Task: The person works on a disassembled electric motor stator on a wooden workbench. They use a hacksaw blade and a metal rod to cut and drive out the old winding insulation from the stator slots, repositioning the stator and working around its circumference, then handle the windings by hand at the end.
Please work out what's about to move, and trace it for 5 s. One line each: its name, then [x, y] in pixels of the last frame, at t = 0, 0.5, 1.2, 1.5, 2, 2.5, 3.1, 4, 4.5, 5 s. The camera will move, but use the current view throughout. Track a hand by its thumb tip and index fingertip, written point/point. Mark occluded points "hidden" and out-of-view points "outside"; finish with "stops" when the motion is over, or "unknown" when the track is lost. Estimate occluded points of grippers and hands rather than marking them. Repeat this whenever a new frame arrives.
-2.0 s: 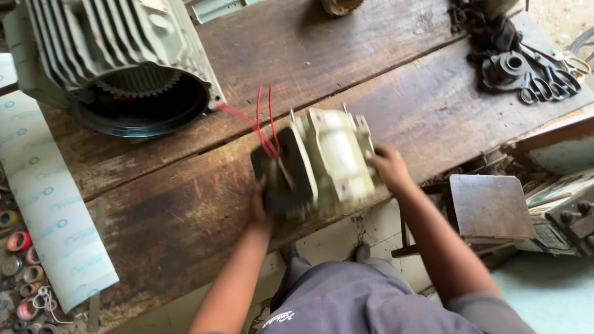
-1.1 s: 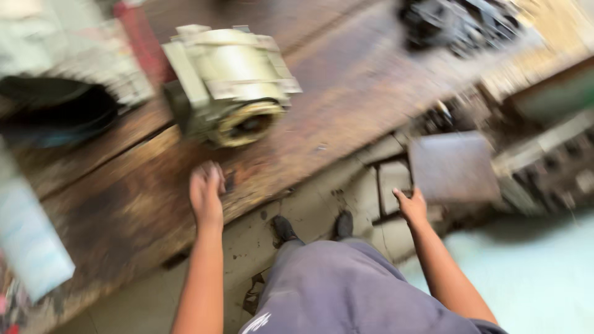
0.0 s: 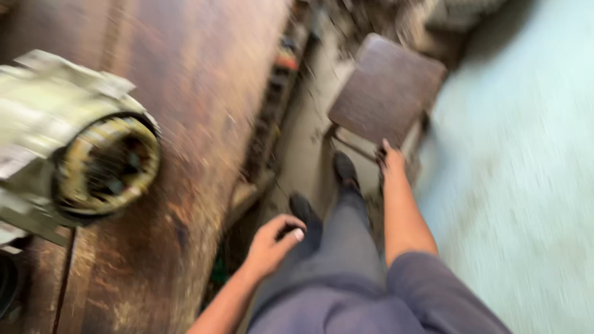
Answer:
pale green motor stator with red leads: [70, 148] [70, 148] [70, 148] [70, 148] [70, 148] [70, 148] [70, 148] [70, 148] [60, 123] [81, 173]
brown wooden stool: [387, 93] [380, 182] [365, 204] [370, 221] [365, 227] [340, 246] hidden hidden hidden hidden
left hand: [301, 235]/[302, 228] [311, 274]/[313, 268] [309, 277]/[308, 268] [314, 276]/[313, 266] [300, 288]/[300, 276] [208, 284]/[209, 270] [296, 254]/[293, 249] [37, 224]/[60, 202] [41, 207]/[64, 190] [78, 256]/[101, 238]
right hand: [383, 126]/[381, 129] [387, 215]/[384, 218] [370, 236]/[368, 234] [377, 252]/[375, 250] [369, 259]/[391, 276] [285, 213]/[296, 203] [320, 185]/[321, 183] [57, 45]/[62, 25] [89, 50]/[74, 48] [106, 102]/[89, 95]

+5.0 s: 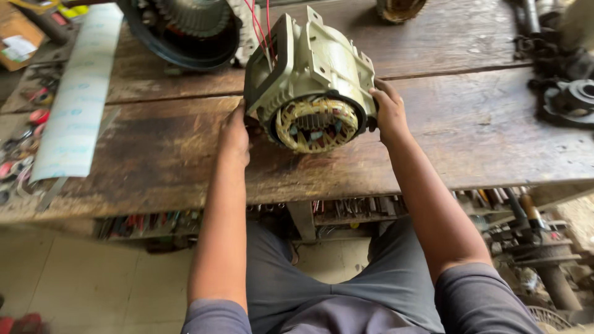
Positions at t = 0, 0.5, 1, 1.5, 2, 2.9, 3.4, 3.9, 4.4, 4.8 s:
pale green motor stator with red leads: [311, 88] [296, 87] stops
left hand: [243, 102]/[255, 114] [227, 92]/[242, 98] [300, 146]/[300, 151] [300, 157]/[298, 157] [299, 156]/[294, 164] stops
right hand: [374, 89]/[369, 79] [369, 68]/[374, 62] [312, 148]/[314, 145] [311, 159]/[312, 155] [306, 160]/[312, 160] [306, 163]/[309, 160] [310, 155]/[312, 148] outside outside/[494, 289] [510, 298]/[511, 239]

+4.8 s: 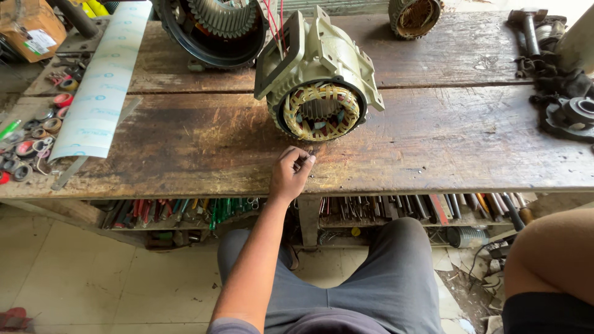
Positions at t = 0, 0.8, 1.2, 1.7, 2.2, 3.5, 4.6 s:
left hand: [313, 159]/[308, 162] [312, 158]/[308, 159] [314, 158]/[308, 160] [314, 158]/[309, 161] [319, 163]/[316, 165] [373, 225]/[369, 224] [421, 257]/[418, 258]
right hand: [541, 239]/[542, 186] [537, 183]/[536, 127] [539, 223]/[535, 166] [455, 228]/[452, 184] [329, 215]/[334, 207] [401, 200]/[407, 185] [455, 241]/[451, 247]

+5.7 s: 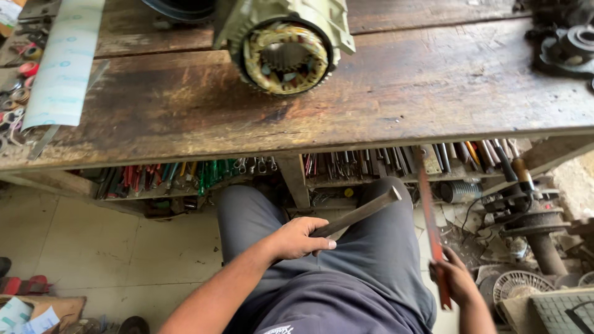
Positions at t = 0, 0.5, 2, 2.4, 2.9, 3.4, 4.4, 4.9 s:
dark metal rod: [345, 221] [283, 227] [270, 172] [337, 149] [348, 188] [349, 194] [331, 126] [330, 117]
orange hacksaw blade: [432, 227] [413, 235] [249, 105] [259, 162] [294, 171] [303, 185] [299, 103] [295, 103]
left hand: [333, 246]/[331, 240] [301, 233]/[297, 241] [266, 191]/[266, 134] [264, 163]/[253, 142] [294, 207]/[299, 216] [302, 225]/[306, 235] [300, 93]/[307, 111] [294, 90]/[305, 110]
right hand: [431, 255]/[429, 240] [463, 296]/[459, 277] [288, 211]/[292, 199] [339, 196]/[332, 187] [348, 220]/[351, 185] [348, 226]/[352, 183] [328, 146]/[333, 111] [326, 133]/[329, 98]

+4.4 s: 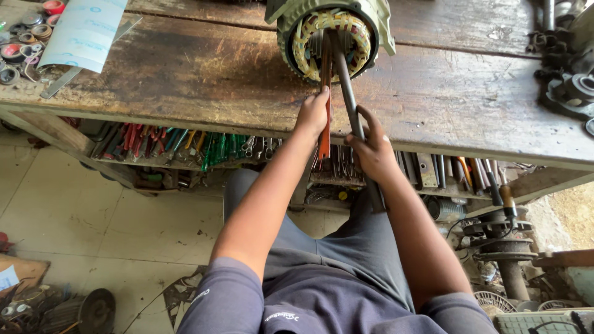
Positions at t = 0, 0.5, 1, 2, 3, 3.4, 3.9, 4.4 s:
dark metal rod: [355, 121] [355, 113] [357, 114] [356, 113] [357, 111] [364, 110] [364, 109] [367, 102]
orange hacksaw blade: [326, 95] [324, 93] [326, 95] [325, 97] [327, 98] [327, 100] [326, 108] [329, 100]
left hand: [328, 86]/[331, 104] [324, 81]/[330, 102] [325, 84]/[331, 106] [324, 86]/[330, 106] [325, 88]/[331, 105] [326, 93]/[333, 109] [324, 107]/[331, 125] [328, 98]/[335, 115]
right hand: [349, 139]/[360, 107] [348, 127]/[358, 94] [351, 126]/[360, 92] [350, 127]/[358, 94] [358, 125]/[357, 91] [362, 131]/[364, 96] [362, 123]/[366, 91] [357, 108]/[361, 76]

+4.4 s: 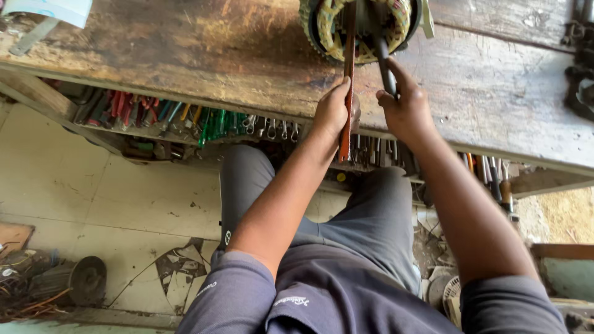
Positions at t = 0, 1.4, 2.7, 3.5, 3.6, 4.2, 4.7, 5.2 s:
dark metal rod: [391, 87] [394, 103] [397, 104] [371, 109] [371, 109] [368, 106] [367, 101] [374, 103]
orange hacksaw blade: [348, 82] [346, 86] [347, 82] [335, 82] stops
left hand: [347, 79]/[353, 99] [345, 80]/[352, 101] [345, 77]/[351, 97] [336, 71]/[338, 92] stops
right hand: [378, 93]/[387, 57] [384, 109]/[397, 73] [388, 109]/[394, 78] [368, 132]/[378, 103] [366, 132]/[376, 102] [362, 128]/[374, 96] [364, 121]/[373, 90] [366, 116]/[379, 85]

